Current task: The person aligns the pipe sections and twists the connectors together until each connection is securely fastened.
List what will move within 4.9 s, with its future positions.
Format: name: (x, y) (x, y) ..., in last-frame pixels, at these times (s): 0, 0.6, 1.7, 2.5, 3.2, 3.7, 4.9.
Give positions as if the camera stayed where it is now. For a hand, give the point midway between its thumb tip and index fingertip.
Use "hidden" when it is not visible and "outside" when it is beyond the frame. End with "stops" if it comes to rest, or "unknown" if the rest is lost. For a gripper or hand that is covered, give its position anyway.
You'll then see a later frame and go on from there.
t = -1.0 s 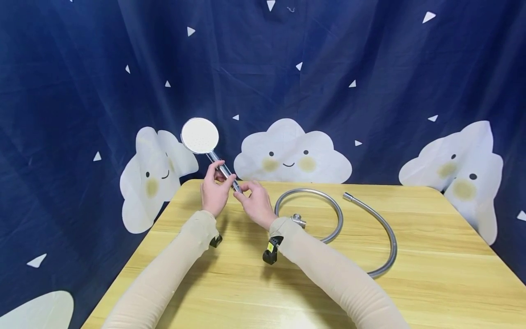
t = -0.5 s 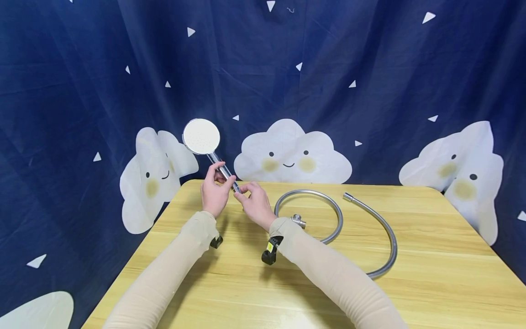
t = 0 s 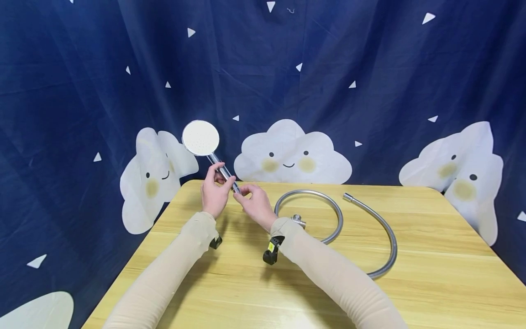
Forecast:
chrome shower head with white face: (209, 150) (209, 152) (208, 164) (209, 172) (210, 177) (211, 182) (211, 190)
left hand: (227, 169) (227, 171) (225, 180) (224, 185) (225, 190) (224, 194) (224, 201)
right hand: (233, 194) (236, 195) (252, 197) (272, 200) (288, 205) (299, 207) (310, 209)

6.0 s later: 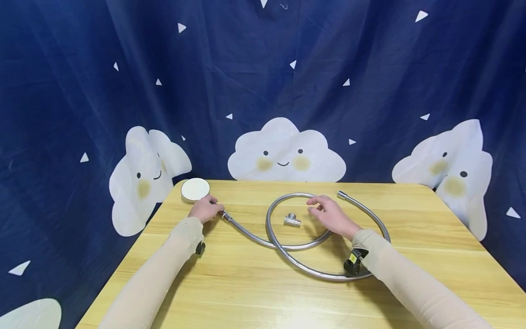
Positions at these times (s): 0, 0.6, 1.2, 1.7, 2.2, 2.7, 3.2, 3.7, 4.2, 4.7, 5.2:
left hand: (218, 205) (224, 203) (241, 201) (254, 202) (266, 210) (277, 214) (283, 217) (288, 218) (290, 220) stops
right hand: (307, 207) (309, 207) (319, 207) (328, 205) (340, 204) (346, 202) (348, 201) (351, 202) (352, 202) (355, 200) (359, 200)

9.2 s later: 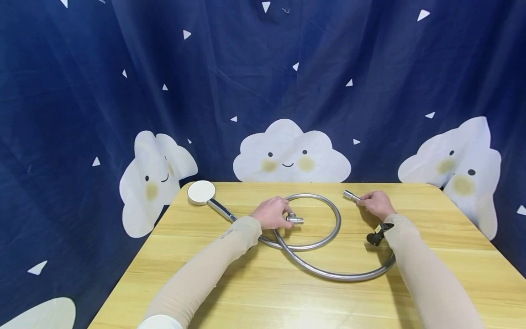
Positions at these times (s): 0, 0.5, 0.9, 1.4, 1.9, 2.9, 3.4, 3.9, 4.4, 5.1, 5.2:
flexible metal shower hose: (302, 195) (303, 195) (303, 196) (303, 195) (303, 195) (302, 195) (303, 196) (303, 196) (312, 197) stops
small chrome angle valve: (294, 219) (293, 219) (294, 220) (293, 218) (293, 215) (295, 209) (296, 208) (297, 204) (302, 198) (306, 193) (306, 193)
left hand: (291, 222) (290, 222) (290, 223) (290, 221) (290, 219) (292, 213) (292, 211) (293, 208) (301, 202) (304, 196) (304, 196)
right hand: (359, 202) (361, 197) (360, 192) (358, 190) (356, 187) (347, 185) (343, 186) (342, 185) (338, 186) (332, 189) (330, 190)

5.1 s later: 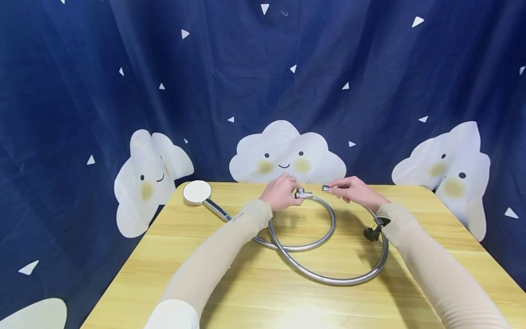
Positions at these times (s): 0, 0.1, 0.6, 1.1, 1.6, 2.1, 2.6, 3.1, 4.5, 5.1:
right hand: (327, 190) (326, 191) (320, 194) (318, 196) (317, 199) (315, 200) (317, 201) (318, 200) (322, 203) (322, 203)

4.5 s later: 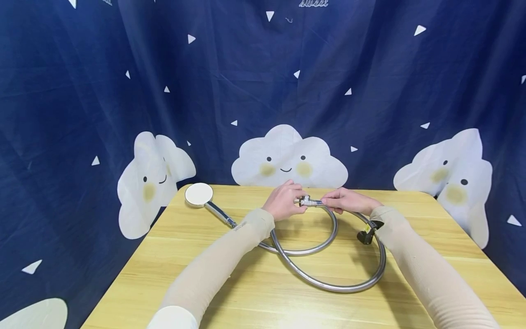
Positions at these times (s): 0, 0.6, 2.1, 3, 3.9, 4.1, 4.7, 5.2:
flexible metal shower hose: (317, 206) (316, 206) (316, 206) (314, 205) (310, 204) (306, 203) stops
left hand: (306, 203) (307, 203) (308, 200) (309, 196) (308, 195) stops
right hand: (324, 207) (324, 207) (321, 206) (322, 203) (321, 202) (321, 200) stops

